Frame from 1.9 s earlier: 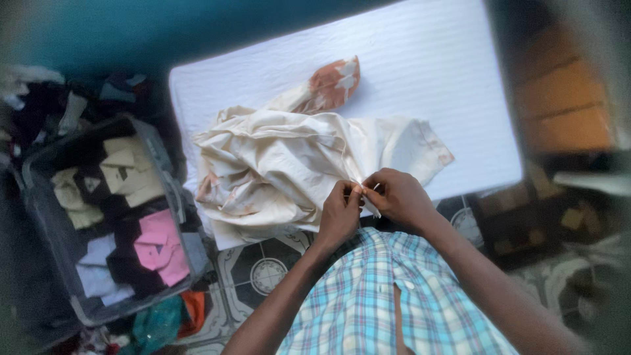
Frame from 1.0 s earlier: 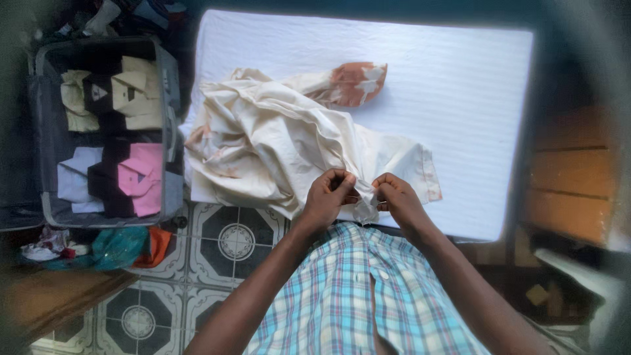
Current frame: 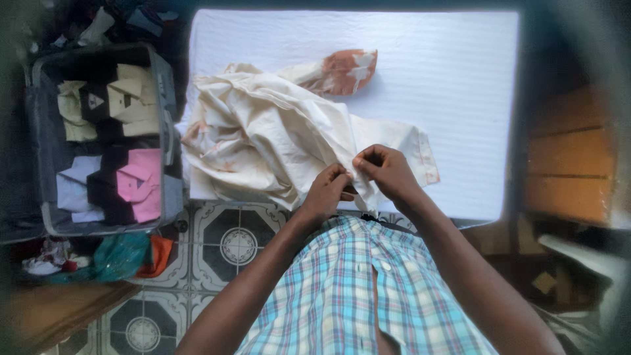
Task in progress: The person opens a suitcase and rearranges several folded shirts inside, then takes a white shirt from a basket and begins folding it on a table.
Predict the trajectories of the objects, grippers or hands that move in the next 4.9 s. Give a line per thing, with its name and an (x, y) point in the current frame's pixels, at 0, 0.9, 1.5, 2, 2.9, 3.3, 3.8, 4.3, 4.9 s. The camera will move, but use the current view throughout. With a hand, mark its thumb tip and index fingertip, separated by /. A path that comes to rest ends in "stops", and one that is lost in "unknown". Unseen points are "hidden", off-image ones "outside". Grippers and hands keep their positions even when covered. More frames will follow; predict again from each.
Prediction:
left hand: (350, 175)/(354, 180) (338, 156)/(346, 163) (340, 163)/(347, 168) (336, 164)/(344, 170) (332, 165)/(342, 169) (335, 166)/(345, 171) (335, 163)/(343, 171) (350, 172)/(348, 173) (339, 164)/(345, 168)
right hand: (355, 161)/(355, 162) (358, 155)/(360, 157) (345, 142)/(345, 152) (351, 148)/(345, 145) (358, 148)/(356, 142) (356, 150)/(355, 142) (368, 150)/(366, 144) (364, 164)/(362, 153) (372, 169)/(371, 157)

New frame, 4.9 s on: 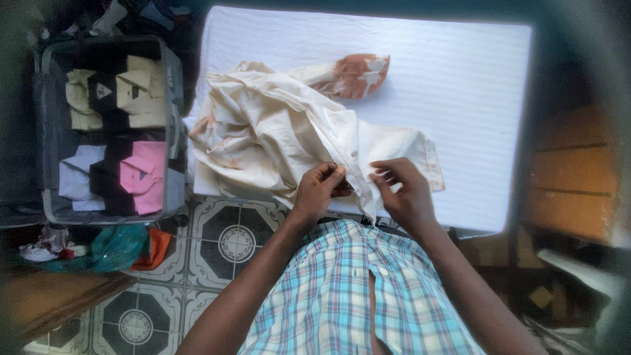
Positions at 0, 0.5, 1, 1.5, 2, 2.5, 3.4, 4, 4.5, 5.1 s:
left hand: (342, 169)/(348, 174) (337, 166)/(345, 171) (342, 166)/(347, 171) (338, 167)/(344, 171) (337, 165)/(342, 169) (340, 171)/(346, 177) (334, 162)/(341, 175) (327, 159)/(334, 160) (333, 164)/(337, 166) (319, 152)/(327, 158)
right hand: (375, 177)/(375, 165) (381, 176)/(383, 173) (362, 183)/(363, 178) (356, 180)/(356, 171) (376, 163)/(378, 162) (364, 166)/(366, 169) (349, 171)/(351, 168) (353, 161)/(353, 164) (344, 157)/(344, 159) (349, 155)/(353, 151)

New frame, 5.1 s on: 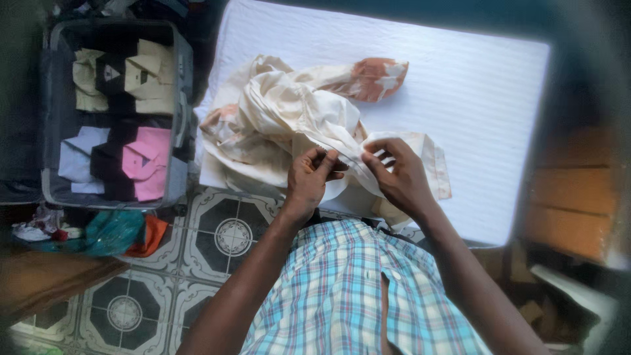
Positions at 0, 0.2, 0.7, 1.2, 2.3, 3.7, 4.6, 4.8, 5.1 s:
left hand: (334, 151)/(341, 157) (337, 155)/(343, 159) (336, 156)/(343, 160) (342, 165)/(345, 166) (332, 153)/(336, 151) (326, 144)/(335, 149) (348, 150)/(346, 154) stops
right hand: (365, 156)/(368, 153) (348, 153)/(351, 146) (367, 142)/(364, 146) (347, 147)/(348, 152) (355, 149)/(360, 148) (347, 141)/(342, 148) (354, 160)/(354, 159) (360, 154)/(359, 155) (359, 156)/(357, 157)

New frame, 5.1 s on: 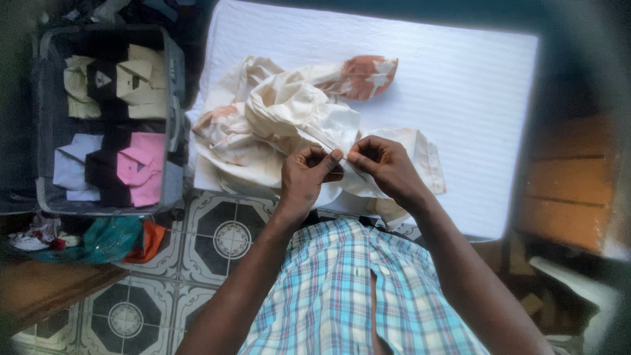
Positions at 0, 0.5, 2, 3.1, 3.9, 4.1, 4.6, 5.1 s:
left hand: (336, 152)/(334, 159) (330, 151)/(339, 158) (338, 147)/(341, 154) (323, 119)/(329, 121) (346, 151)/(351, 157) (347, 152)/(350, 158) (348, 149)/(349, 149) (342, 126)/(344, 129)
right hand: (352, 157)/(350, 158) (354, 144)/(352, 153) (359, 145)/(355, 145) (351, 158)/(350, 155) (364, 147)/(361, 148) (369, 140)/(364, 145) (366, 149)/(363, 148) (361, 154)/(360, 153)

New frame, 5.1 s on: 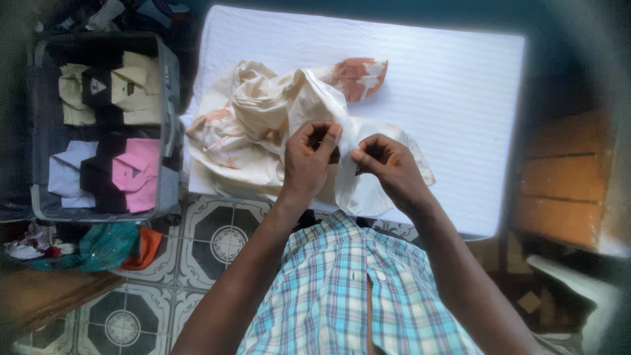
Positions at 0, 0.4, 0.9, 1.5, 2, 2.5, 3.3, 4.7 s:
left hand: (336, 127)/(338, 130) (348, 147)/(350, 151) (343, 124)/(344, 127) (357, 147)/(357, 144) (360, 158)/(361, 161) (353, 154)/(356, 153) (363, 165)/(362, 175) (347, 156)/(354, 165)
right hand: (355, 154)/(355, 154) (366, 143)/(363, 145) (366, 143)/(366, 140) (361, 158)/(372, 157) (372, 153)/(370, 155) (365, 168)/(366, 170) (376, 159)/(372, 159) (403, 189)/(394, 190)

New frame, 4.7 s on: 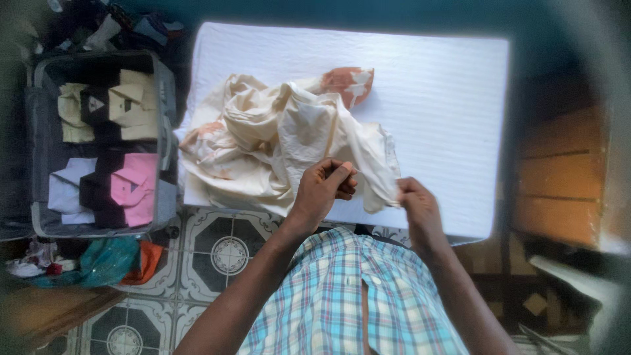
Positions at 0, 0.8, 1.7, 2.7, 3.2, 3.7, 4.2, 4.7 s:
cream shirt with rust-brown pattern: (288, 141) (293, 150) (306, 165) (324, 155) (321, 146) (360, 143) (347, 143) (342, 134)
left hand: (346, 164)/(353, 173) (313, 164)/(302, 150) (264, 130)/(262, 125) (307, 200)/(307, 171) (287, 78)/(287, 62) (355, 125)/(342, 119) (316, 136)/(307, 137) (301, 122)/(310, 120)
right hand: (403, 195)/(393, 196) (404, 171)/(416, 155) (434, 197)/(436, 199) (352, 134)/(362, 106) (353, 206)/(360, 181) (389, 164)/(397, 156) (374, 160)/(379, 163) (369, 151)/(368, 154)

